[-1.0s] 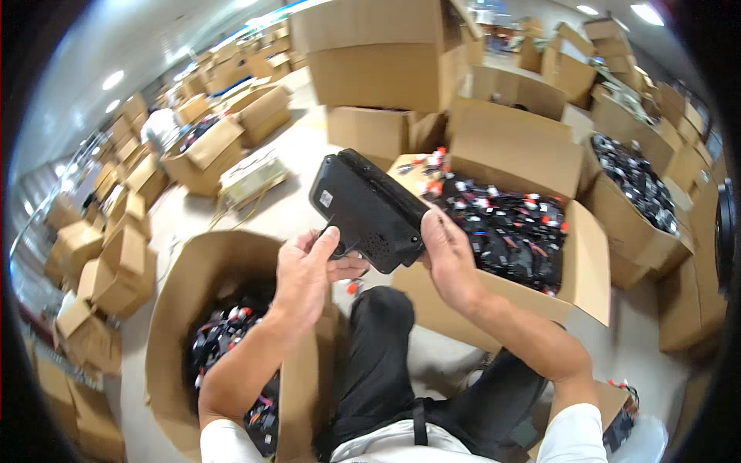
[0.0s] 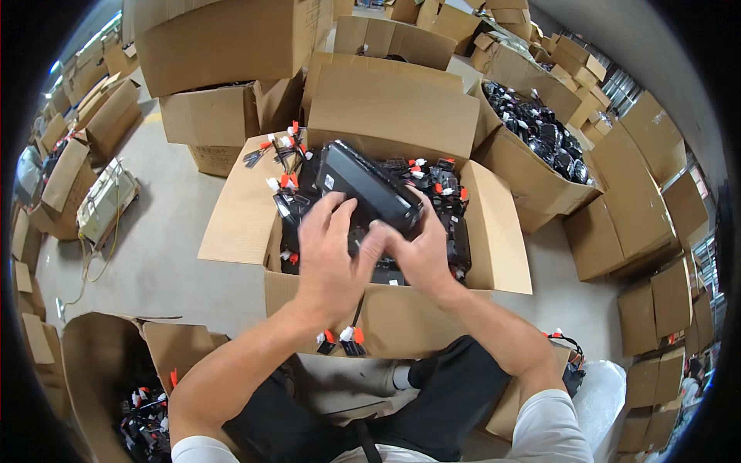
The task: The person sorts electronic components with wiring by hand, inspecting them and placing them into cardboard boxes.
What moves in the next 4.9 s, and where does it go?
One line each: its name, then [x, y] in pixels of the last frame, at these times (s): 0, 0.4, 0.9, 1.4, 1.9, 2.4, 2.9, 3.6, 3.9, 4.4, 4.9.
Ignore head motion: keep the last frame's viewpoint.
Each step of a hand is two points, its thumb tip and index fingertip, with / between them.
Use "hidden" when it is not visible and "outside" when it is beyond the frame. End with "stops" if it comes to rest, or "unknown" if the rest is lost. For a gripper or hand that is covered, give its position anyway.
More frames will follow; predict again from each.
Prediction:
black display unit with wires: [368, 189] [323, 189] [346, 234] [354, 245] [349, 250] [351, 252] [378, 264] [379, 266] [376, 227] [577, 147] [384, 250]
left hand: [380, 235]/[349, 201] [313, 207]/[312, 195] [324, 241]/[328, 223] [309, 218]/[336, 225] [312, 220]/[336, 232] [312, 223]/[337, 234] [356, 291]/[359, 284] [357, 292]/[359, 283] [288, 213]/[328, 229] [308, 233]/[323, 250] [289, 227]/[287, 232]
right hand: [377, 224]/[396, 189] [331, 283]/[318, 257] [386, 222]/[376, 219] [388, 241]/[385, 232] [384, 252]/[382, 242] [384, 252]/[382, 244] [393, 228]/[394, 226] [394, 230]/[390, 230] [435, 195]/[408, 198] [615, 195]/[604, 173] [407, 240]/[403, 245]

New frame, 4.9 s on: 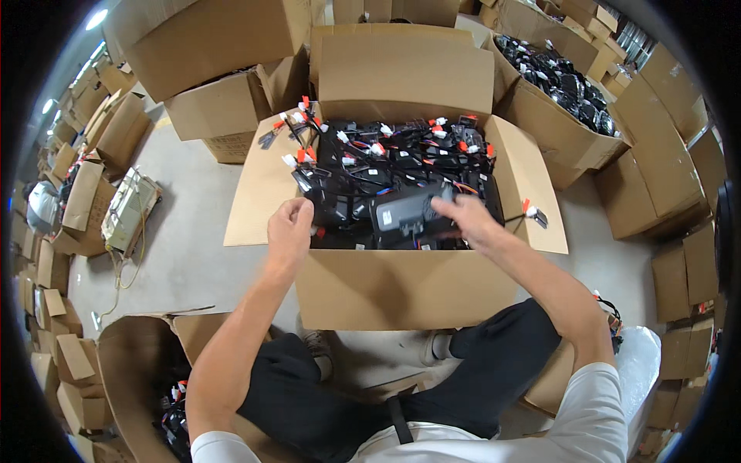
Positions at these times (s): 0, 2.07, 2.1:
black display unit with wires: [412, 213] [402, 228] [402, 228]
open cardboard box of components: [399, 194] [417, 191] [414, 190]
left hand: [310, 200]/[310, 205] [225, 168]/[239, 160] [242, 169]/[254, 155]
right hand: [435, 200]/[432, 206] [541, 225]/[531, 247] [541, 234]/[530, 257]

